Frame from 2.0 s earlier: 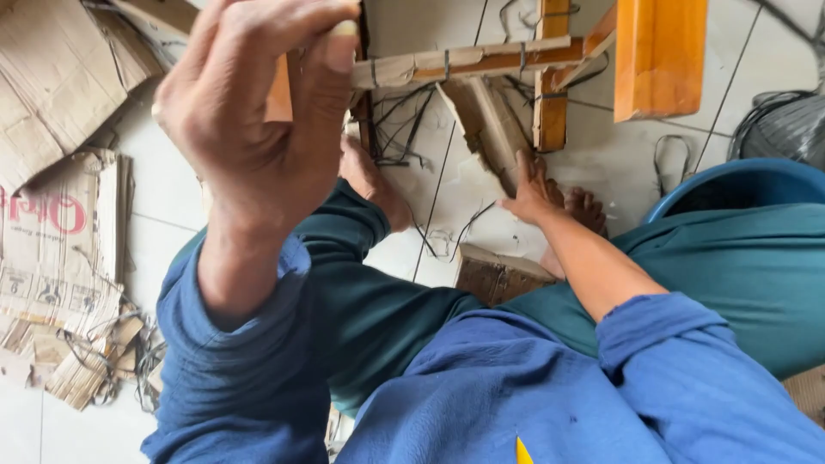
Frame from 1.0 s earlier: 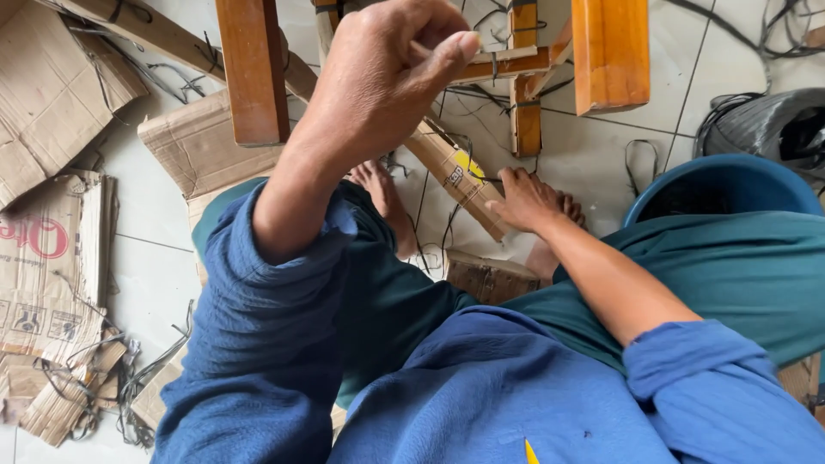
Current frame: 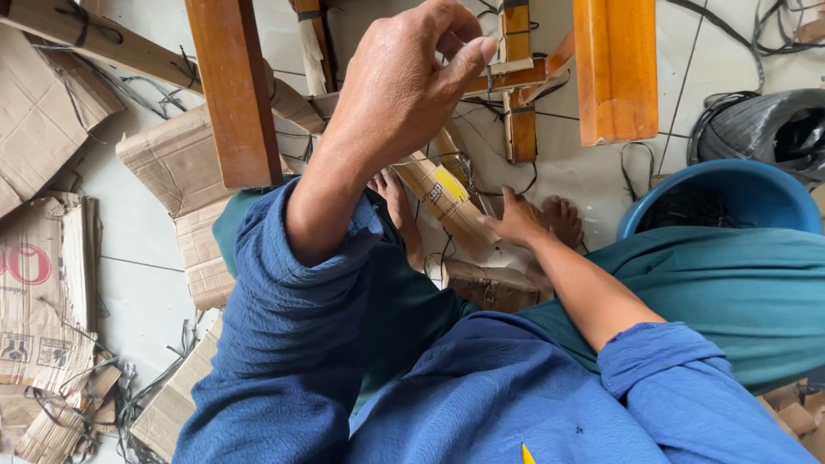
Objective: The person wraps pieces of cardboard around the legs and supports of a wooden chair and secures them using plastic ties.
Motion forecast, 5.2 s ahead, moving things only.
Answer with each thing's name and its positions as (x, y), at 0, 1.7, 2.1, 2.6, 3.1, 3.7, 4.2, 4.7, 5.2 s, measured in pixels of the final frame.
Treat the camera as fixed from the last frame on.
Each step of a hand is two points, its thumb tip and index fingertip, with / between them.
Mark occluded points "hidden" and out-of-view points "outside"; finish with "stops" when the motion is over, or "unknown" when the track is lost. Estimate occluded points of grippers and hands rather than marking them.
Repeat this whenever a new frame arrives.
creased beige cardboard sheet: (462, 168) outside outside outside outside outside outside outside outside
blue plastic basin: (722, 213) (722, 213) (722, 213) (722, 213) (722, 213) (781, 209) (738, 34) (690, 34) (709, 32)
left hand: (491, 42)/(477, 53) outside outside outside outside outside outside outside outside
right hand: (478, 218)/(503, 185) (616, 90)/(614, 71) (646, 8)/outside outside outside (776, 277)/(783, 271) (750, 105)/(765, 112) (781, 70)/(793, 60) (679, 38)/(685, 18)

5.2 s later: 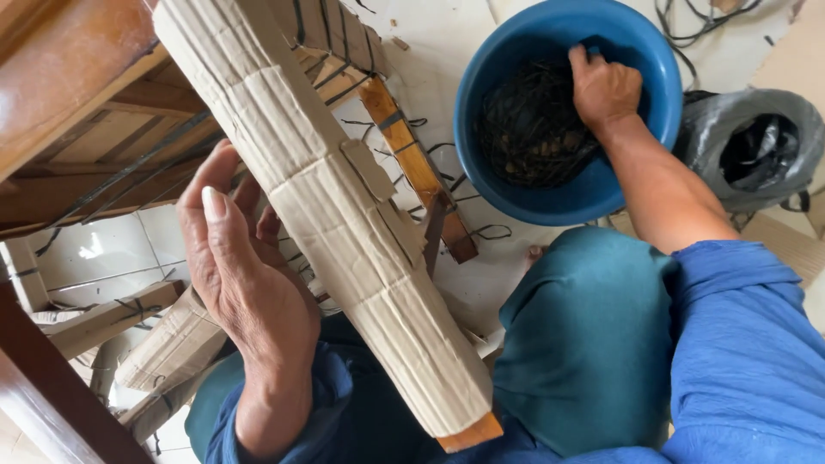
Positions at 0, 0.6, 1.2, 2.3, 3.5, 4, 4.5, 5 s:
creased beige cardboard sheet: (325, 206) (325, 206) (342, 214) (358, 256) (369, 263) stops
gray plastic tie: hidden hidden (633, 38) hidden (446, 204) (411, 272) (374, 270) (377, 268)
left hand: (209, 201)/(229, 160) (215, 198)/(240, 148) (211, 185)/(250, 141) (249, 276)/(255, 224) (361, 305)/(362, 298) (214, 367)/(228, 358) (328, 294)/(339, 270) (372, 250)/(336, 216)
right hand: (581, 63)/(578, 43) (619, 51)/(630, 20) (664, 40)/(667, 41) unknown

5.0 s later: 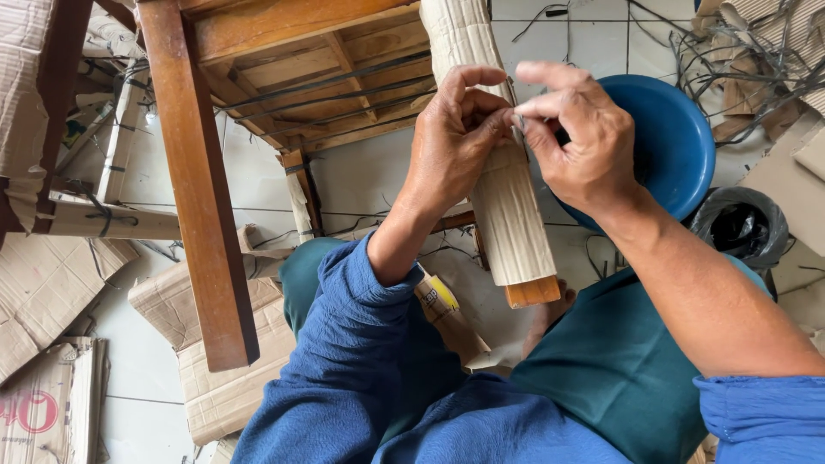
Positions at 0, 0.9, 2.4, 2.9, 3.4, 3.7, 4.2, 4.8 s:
gray plastic tie: (514, 122) (510, 127) (532, 121) (533, 124) (544, 109) (537, 107) (527, 103) (524, 114)
left hand: (513, 113)/(504, 83) (515, 142)/(499, 120) (524, 93)/(511, 107) (537, 92)/(511, 111) (534, 121)/(528, 125) (530, 114)/(528, 123) (527, 95)/(516, 102) (507, 127)/(518, 64)
right hand: (519, 112)/(527, 113) (512, 111)/(516, 124) (543, 109)/(562, 133) (550, 121)/(553, 151) (573, 82)/(554, 109) (530, 101)/(525, 104) (529, 112)/(526, 115) (524, 106)/(535, 105)

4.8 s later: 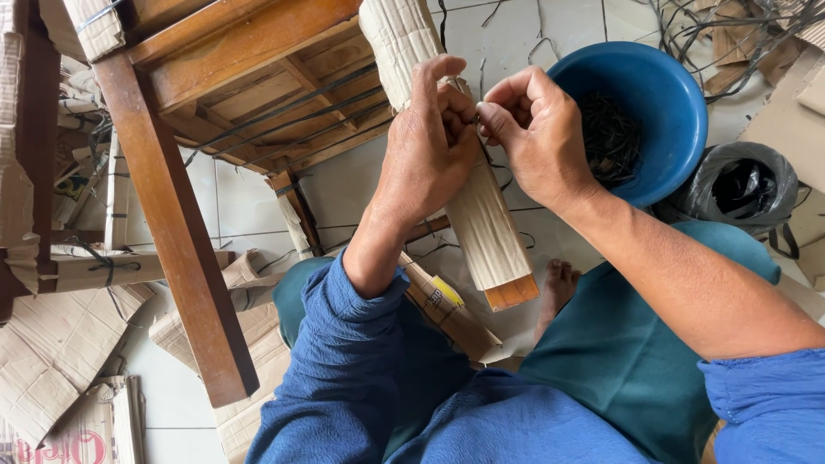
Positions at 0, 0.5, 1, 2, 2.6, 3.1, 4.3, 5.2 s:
left hand: (463, 133)/(460, 69) (459, 136)/(450, 74) (459, 121)/(466, 119) (459, 122)/(458, 135) (450, 137)/(445, 149) (473, 125)/(471, 116) (465, 125)/(446, 78) (399, 37)/(391, 33)
right hand: (478, 107)/(490, 105) (476, 123)/(477, 114) (473, 112)/(475, 124) (475, 107)/(479, 122) (477, 108)/(483, 124) (491, 100)/(496, 118) (635, 73)/(621, 87) (591, 138)/(594, 141)

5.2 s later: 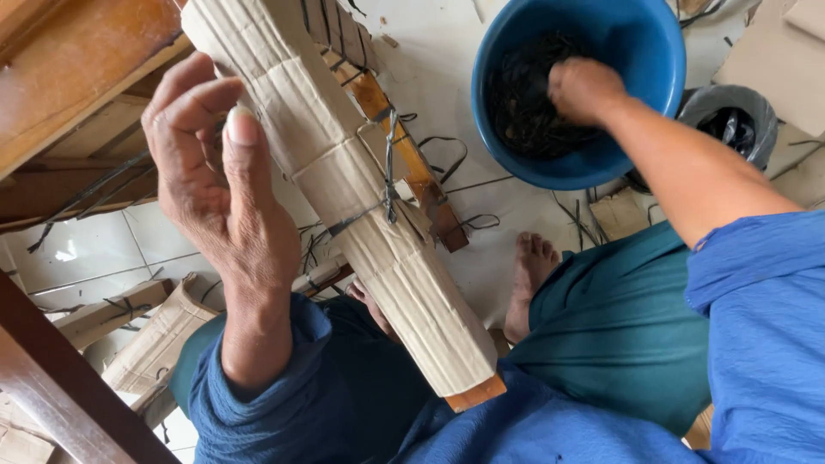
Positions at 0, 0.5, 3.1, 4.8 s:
left hand: (242, 127)/(239, 90) (243, 152)/(233, 119) outside (576, 6)/outside
right hand: (552, 89)/(556, 89) (574, 119)/(563, 118) outside unknown

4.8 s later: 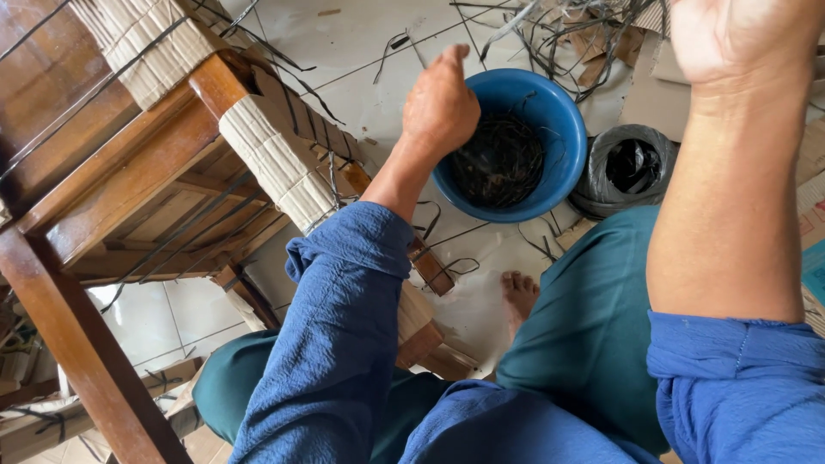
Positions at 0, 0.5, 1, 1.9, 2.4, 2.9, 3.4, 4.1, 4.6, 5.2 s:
gray plastic tie: hidden (467, 91) (374, 139) (366, 167) (354, 262) (372, 253) (370, 252) (375, 242) (376, 250) (394, 270)
left hand: (452, 90)/(463, 47) (455, 130)/(467, 146) (342, 187)/(370, 197) (363, 211)/(377, 215) (323, 292)/(326, 301) (331, 288)/(335, 277) (330, 287)/(331, 282) (371, 262)/(375, 259) (401, 283)/(402, 287) (423, 277)/(424, 273)

